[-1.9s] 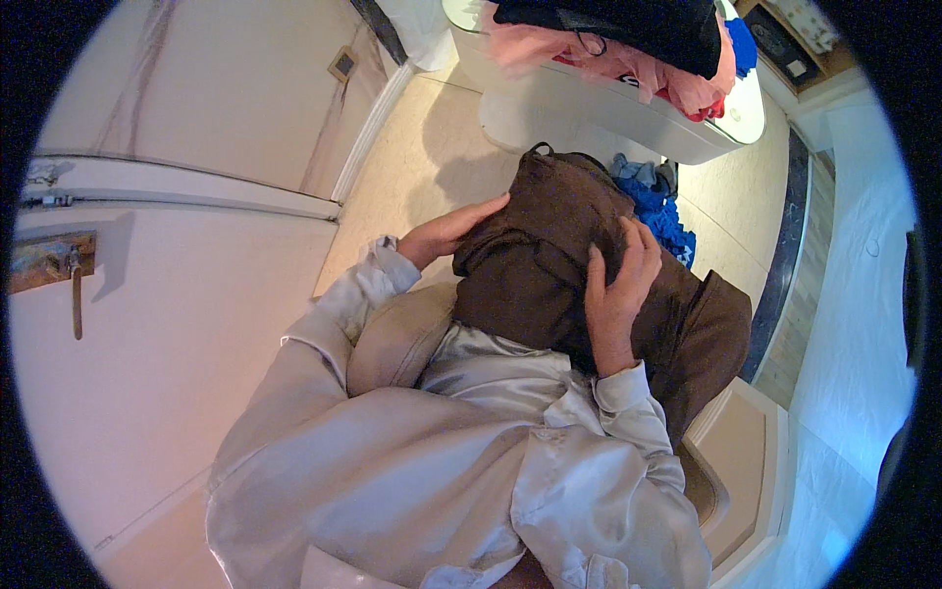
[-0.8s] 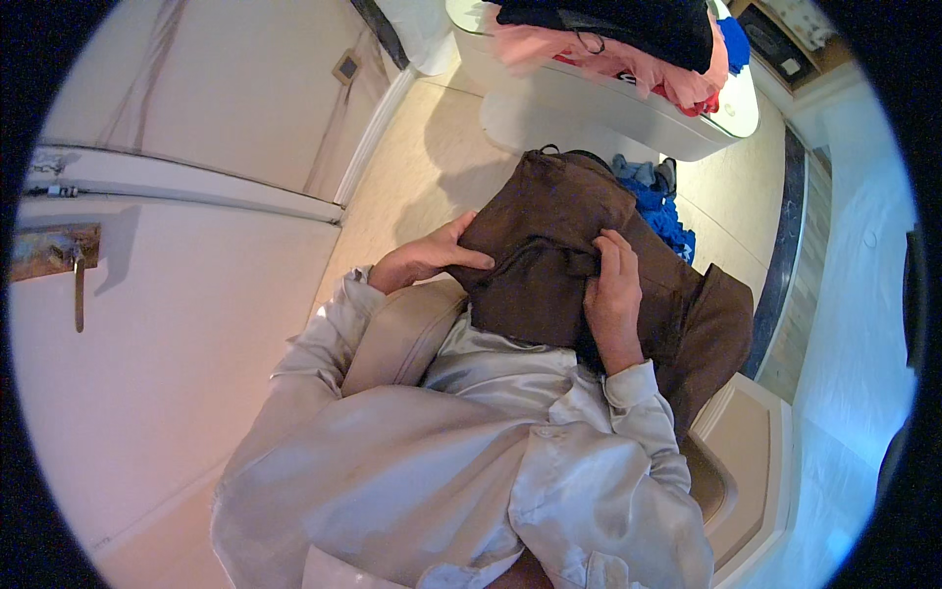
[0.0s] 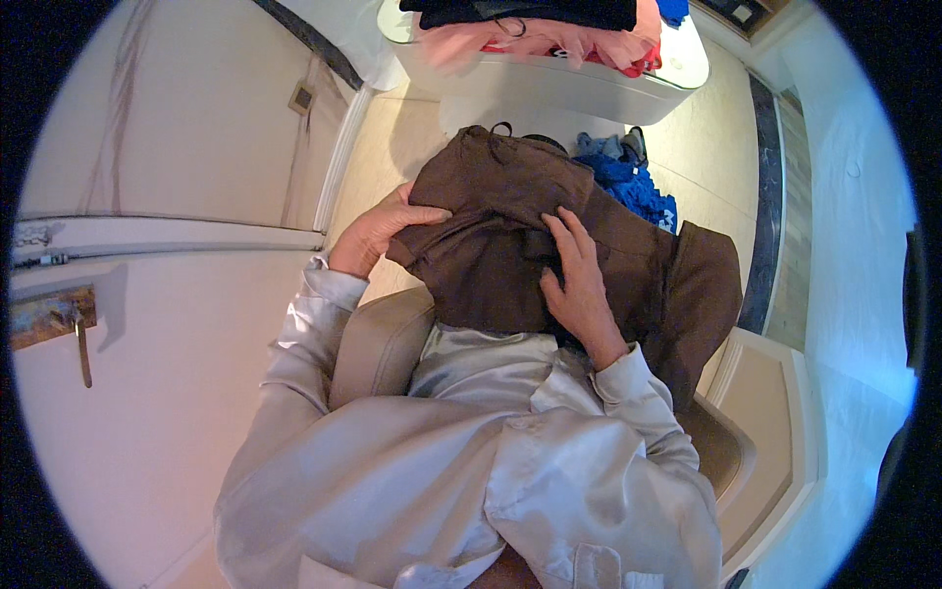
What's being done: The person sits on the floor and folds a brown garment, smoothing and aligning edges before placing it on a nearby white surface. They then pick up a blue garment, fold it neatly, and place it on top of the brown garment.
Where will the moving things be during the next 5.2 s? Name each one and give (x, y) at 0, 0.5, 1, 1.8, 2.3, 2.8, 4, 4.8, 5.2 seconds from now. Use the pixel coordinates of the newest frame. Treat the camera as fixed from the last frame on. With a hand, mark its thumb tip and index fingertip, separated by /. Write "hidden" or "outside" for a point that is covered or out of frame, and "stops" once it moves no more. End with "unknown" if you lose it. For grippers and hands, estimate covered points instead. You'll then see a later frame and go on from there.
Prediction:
brown garment: (567, 250) (572, 249) (572, 253) (626, 274) (648, 274) (626, 267) (651, 285) (636, 274) (600, 262)
left hand: (442, 214)/(454, 186) (450, 208)/(461, 158) (467, 216)/(475, 160) (567, 252)/(583, 189) (658, 292)/(654, 216) (554, 180)/(550, 186) (614, 233)/(618, 244) (591, 215)/(594, 186) (538, 176)/(531, 163)
right hand: (551, 273)/(550, 215) (535, 273)/(535, 210) (532, 271)/(541, 206) (579, 240)/(569, 202) (660, 238)/(616, 218) (656, 269)/(635, 242) (716, 289)/(681, 261) (709, 287)/(671, 263) (661, 262)/(635, 241)

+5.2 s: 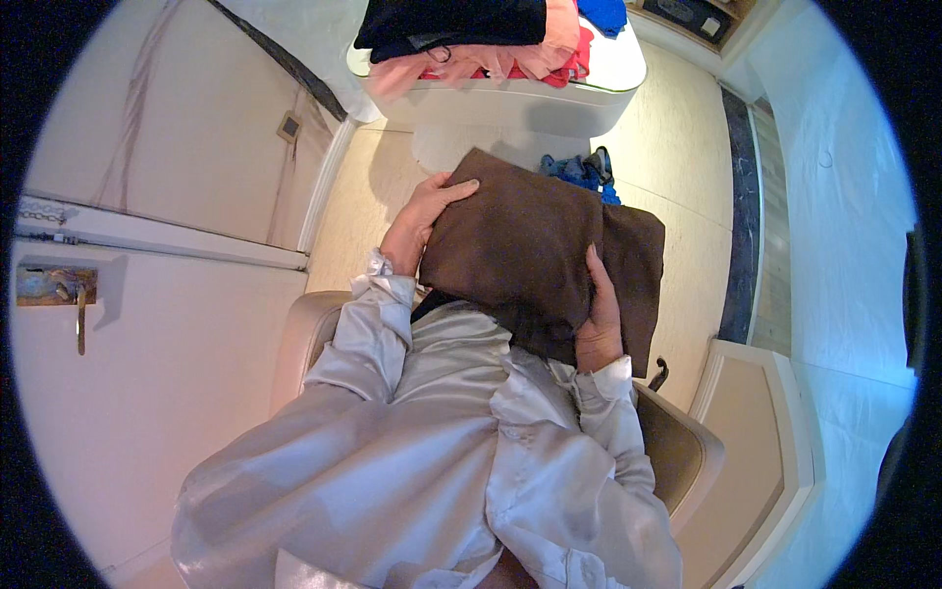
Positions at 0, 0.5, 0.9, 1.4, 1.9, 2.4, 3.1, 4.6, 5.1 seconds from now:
brown garment: (537, 258) (542, 268) (541, 270) (561, 263) (550, 256) (544, 254) (565, 272) (518, 263) (508, 261)
left hand: (475, 181)/(474, 173) (471, 248)/(457, 199) (455, 248)/(460, 191) (559, 259)/(529, 225) (503, 231)/(518, 192) (506, 228)/(518, 191) (535, 237)/(534, 202) (467, 200)/(483, 202) (473, 210)/(467, 194)
right hand: (594, 251)/(572, 236) (578, 282)/(585, 250) (565, 294)/(579, 258) (505, 318)/(530, 261) (538, 286)/(562, 239) (558, 285)/(574, 238) (650, 263)/(660, 248) (442, 356)/(423, 298) (531, 351)/(534, 332)

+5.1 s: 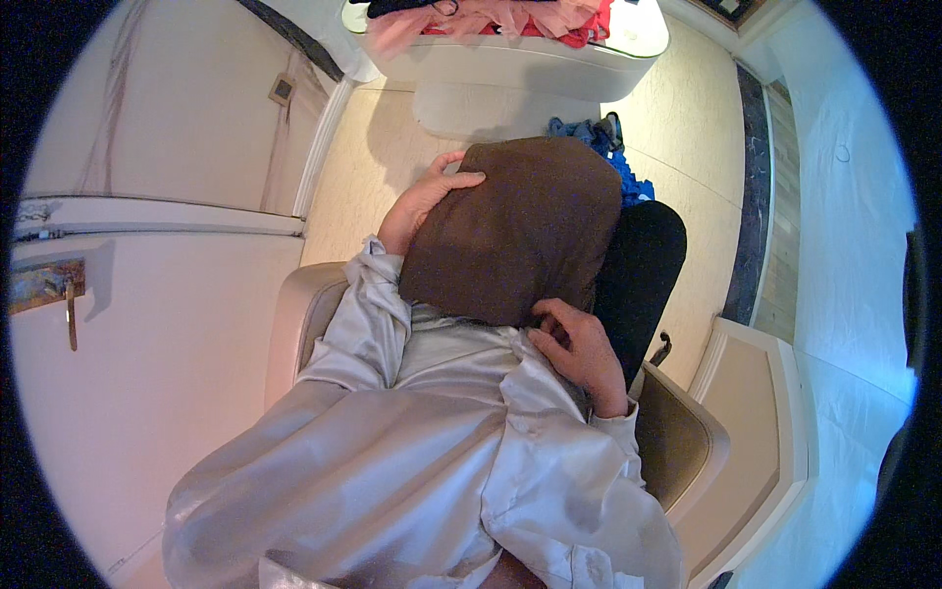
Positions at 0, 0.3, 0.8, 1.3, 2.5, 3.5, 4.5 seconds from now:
brown garment: (515, 231) (516, 234) (523, 211) (711, 175) (581, 234) (577, 244) (586, 235)
left hand: (478, 176)/(472, 158) (476, 159)/(489, 158) (486, 136)/(498, 117) (615, 81)/(627, 7) (558, 158)/(536, 150) (581, 139)/(559, 131) (551, 136)/(538, 122)
right hand: (538, 328)/(542, 308) (606, 222)/(625, 203) (616, 213)/(616, 187) (752, 273)/(821, 259) (620, 267)/(642, 239) (646, 158)/(655, 170) (519, 291)/(529, 242)

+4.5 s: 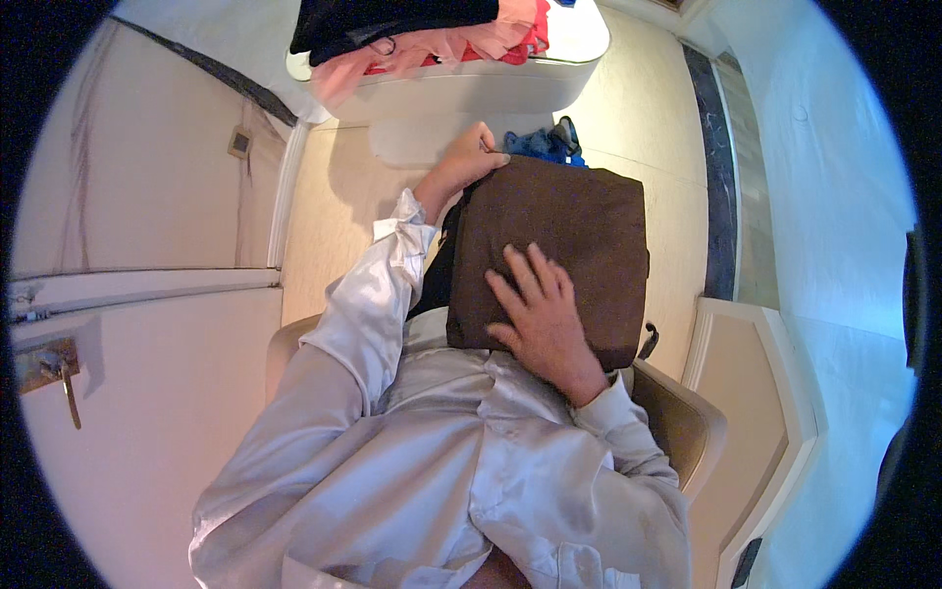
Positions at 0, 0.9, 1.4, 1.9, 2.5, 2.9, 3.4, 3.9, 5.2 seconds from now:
brown garment: (552, 253) (555, 271) (551, 278) (550, 267) (546, 268) (549, 265) (551, 256) (555, 255) (497, 137)
left hand: (506, 158)/(491, 146) (480, 340)/(497, 326) (455, 356)/(457, 344) (533, 296)/(528, 231) (614, 203)/(596, 164) (613, 203)/(581, 194) (608, 204)/(622, 189) (596, 203)/(630, 169) (447, 58)/(434, 30)
right hand: (493, 320)/(496, 272) (633, 325)/(634, 327) (623, 337)/(638, 325) (585, 305)/(617, 273) (598, 269)/(630, 241) (616, 279)/(631, 264) (613, 271)/(629, 244) (599, 348)/(620, 311) (643, 174)/(648, 152)

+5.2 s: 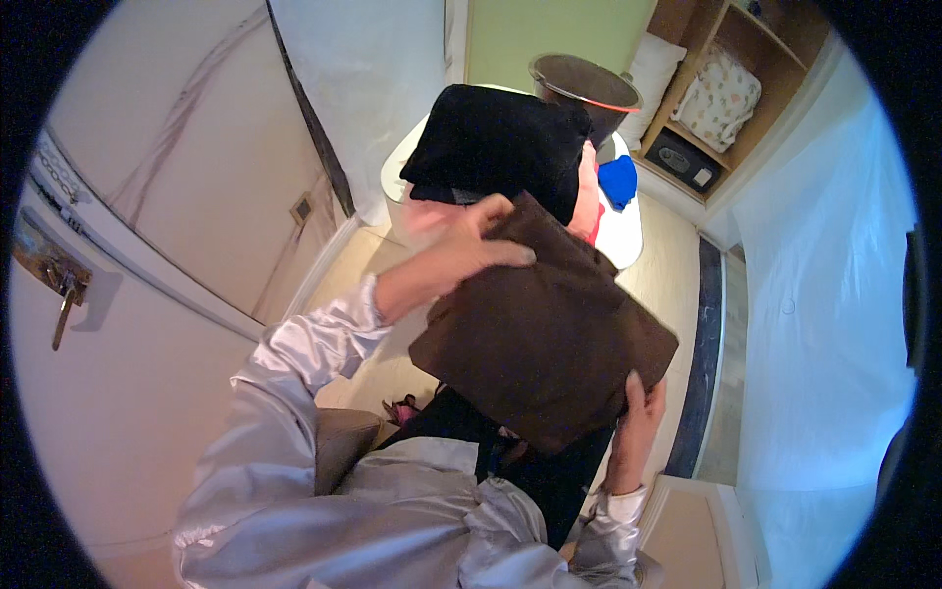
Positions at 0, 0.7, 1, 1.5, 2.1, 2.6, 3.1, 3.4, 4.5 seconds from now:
brown garment: (542, 327) (498, 144) (491, 148) (494, 138) (491, 128) (490, 136) (474, 127) (489, 133) (489, 133)
left hand: (529, 257)/(526, 225) (457, 85)/(436, 79) (452, 99)/(432, 95) (440, 111)/(421, 93) (539, 174)/(547, 163) (541, 204)/(544, 193) (541, 169)/(542, 144) (520, 150)/(499, 103) (543, 159)/(545, 122)
right hand: (634, 372)/(642, 354) (583, 132)/(584, 139) (565, 148)/(583, 123) (589, 152)/(591, 150) (574, 193)/(590, 168) (589, 214)/(590, 195) (554, 158)/(567, 122) (546, 164)/(566, 142) (600, 280)/(598, 274)

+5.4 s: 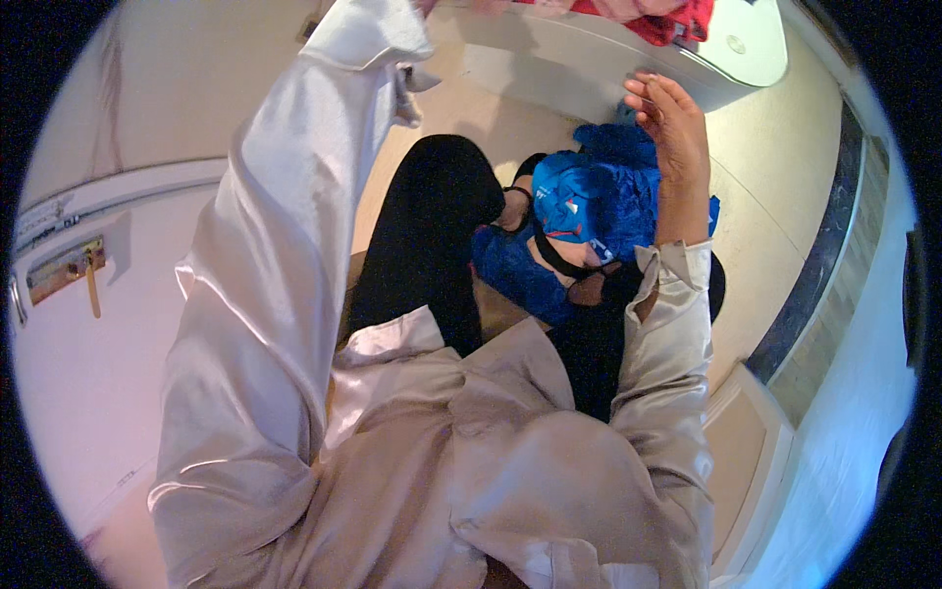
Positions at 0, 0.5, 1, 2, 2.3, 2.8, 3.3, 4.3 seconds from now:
bright blue garment with red trim: (577, 199) (577, 199) (577, 199) (572, 222) (560, 173) (582, 178) (520, 210) (297, 285)
right hand: (654, 82)/(643, 75) (707, 135)/(695, 126) (593, 149)/(586, 148) (575, 239)/(585, 234) (536, 189)/(530, 188) (633, 164)/(620, 157) (664, 201)/(652, 174) (552, 263)/(562, 247)

